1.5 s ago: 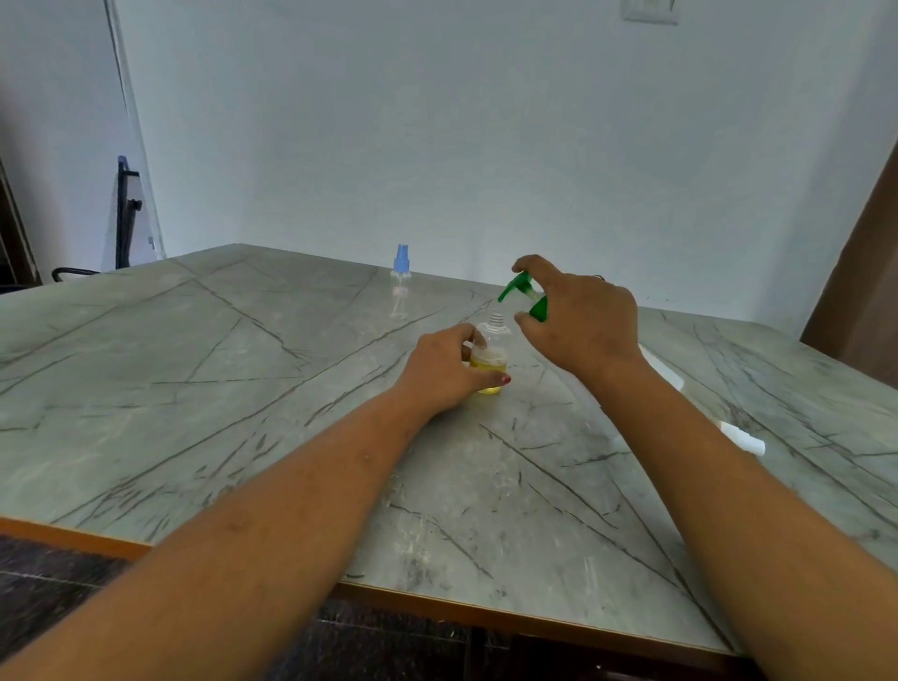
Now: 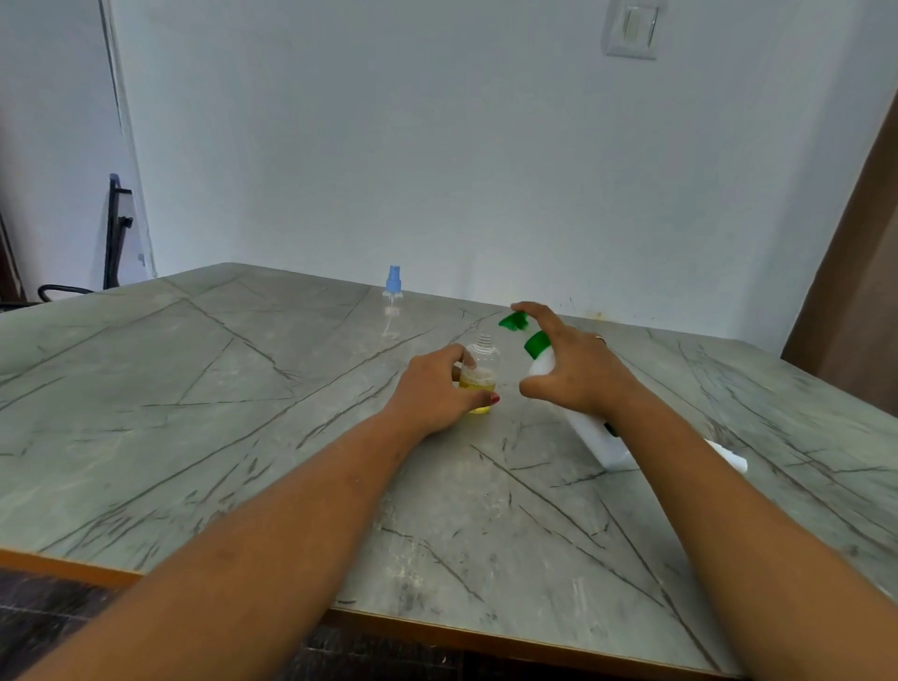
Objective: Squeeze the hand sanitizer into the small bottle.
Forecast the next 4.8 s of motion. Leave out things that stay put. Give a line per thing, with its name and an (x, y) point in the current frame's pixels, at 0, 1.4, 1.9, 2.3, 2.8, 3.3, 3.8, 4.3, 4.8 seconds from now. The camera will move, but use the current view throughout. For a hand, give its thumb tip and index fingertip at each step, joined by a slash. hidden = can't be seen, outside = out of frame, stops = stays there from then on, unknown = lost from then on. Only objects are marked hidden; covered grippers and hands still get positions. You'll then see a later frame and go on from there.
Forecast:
white sanitizer bottle with green pump: (578, 400) (591, 372) (591, 373) (587, 372) (586, 372) (588, 374) (587, 373) (597, 364) (599, 361)
right hand: (516, 384)/(514, 303) (514, 374)/(505, 297) (513, 374)/(507, 297) (510, 375)/(504, 295) (509, 372)/(504, 294) (510, 373)/(506, 297) (510, 374)/(507, 301) (517, 370)/(506, 298) (528, 367)/(505, 297)

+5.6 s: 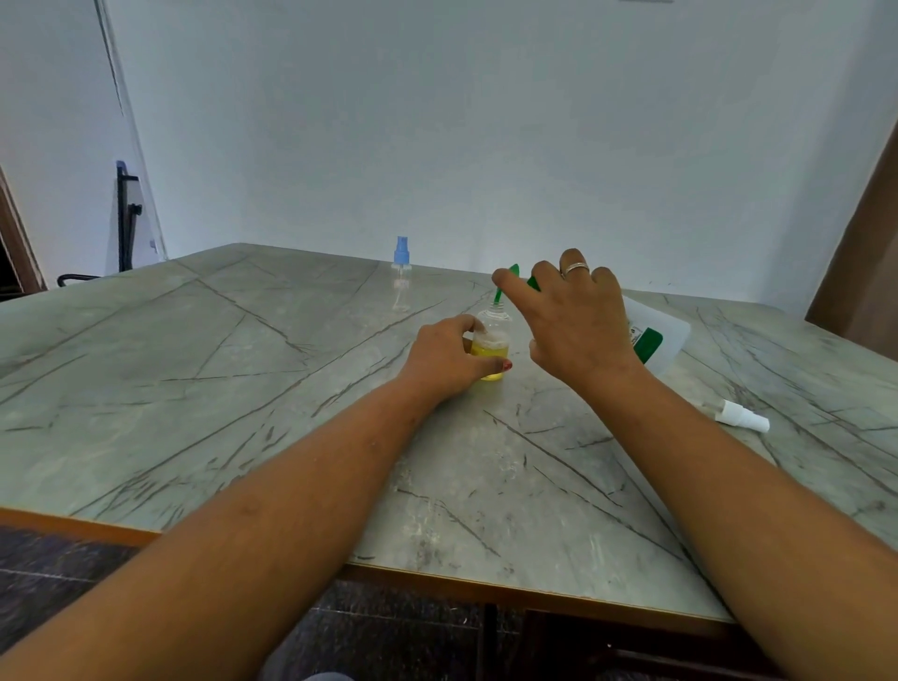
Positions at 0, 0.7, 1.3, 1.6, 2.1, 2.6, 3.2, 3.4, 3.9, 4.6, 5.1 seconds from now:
white sanitizer bottle with green pump: (609, 322) (609, 322) (609, 328) (608, 326) (610, 321) (612, 311) (595, 335) (596, 337) stops
right hand: (535, 333)/(510, 270) (533, 334)/(515, 269) (531, 341)/(513, 262) (524, 338)/(512, 265) (529, 335)/(513, 265) (527, 334)/(511, 263) (510, 340)/(508, 264) (512, 338)/(496, 266) (524, 341)/(508, 270) (523, 341)/(510, 275) (517, 339)/(511, 280)

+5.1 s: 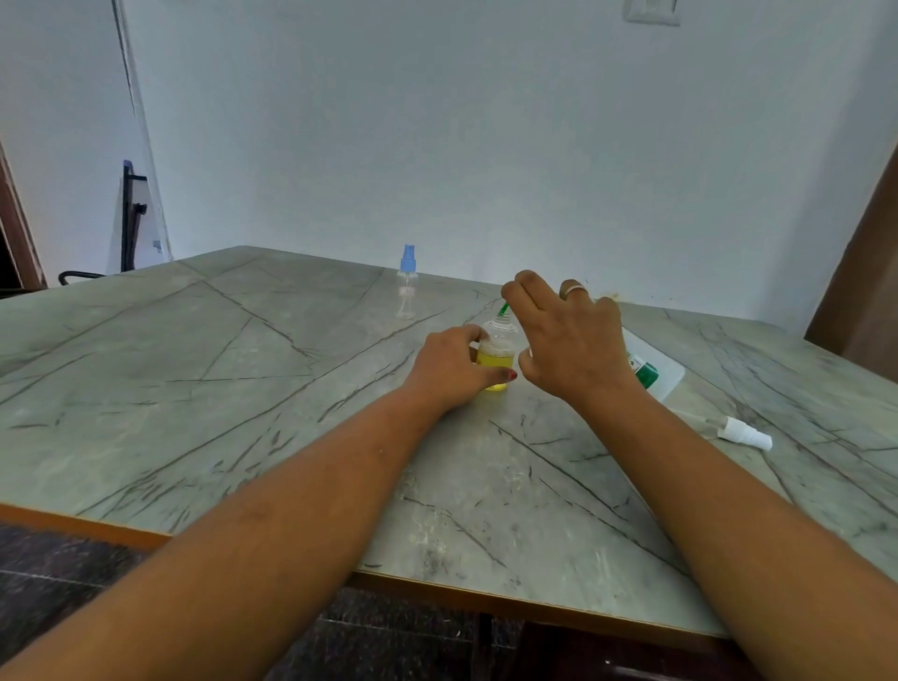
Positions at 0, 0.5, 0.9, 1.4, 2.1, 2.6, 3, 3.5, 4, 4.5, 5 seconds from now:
right hand: (522, 350)/(518, 292) (526, 346)/(521, 292) (525, 350)/(516, 288) (528, 321)/(522, 286) (531, 362)/(507, 277) (536, 363)/(516, 285) (534, 360)/(515, 287) (529, 355)/(519, 293) stops

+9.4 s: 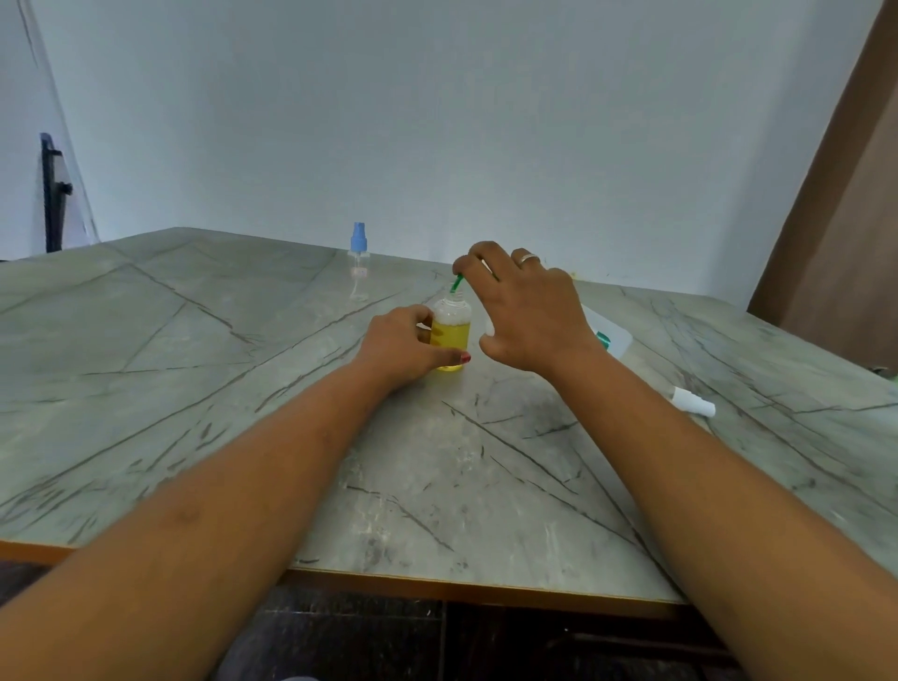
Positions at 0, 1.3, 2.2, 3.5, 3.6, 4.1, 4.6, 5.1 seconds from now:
right hand: (482, 334)/(467, 268) (500, 340)/(468, 262) stops

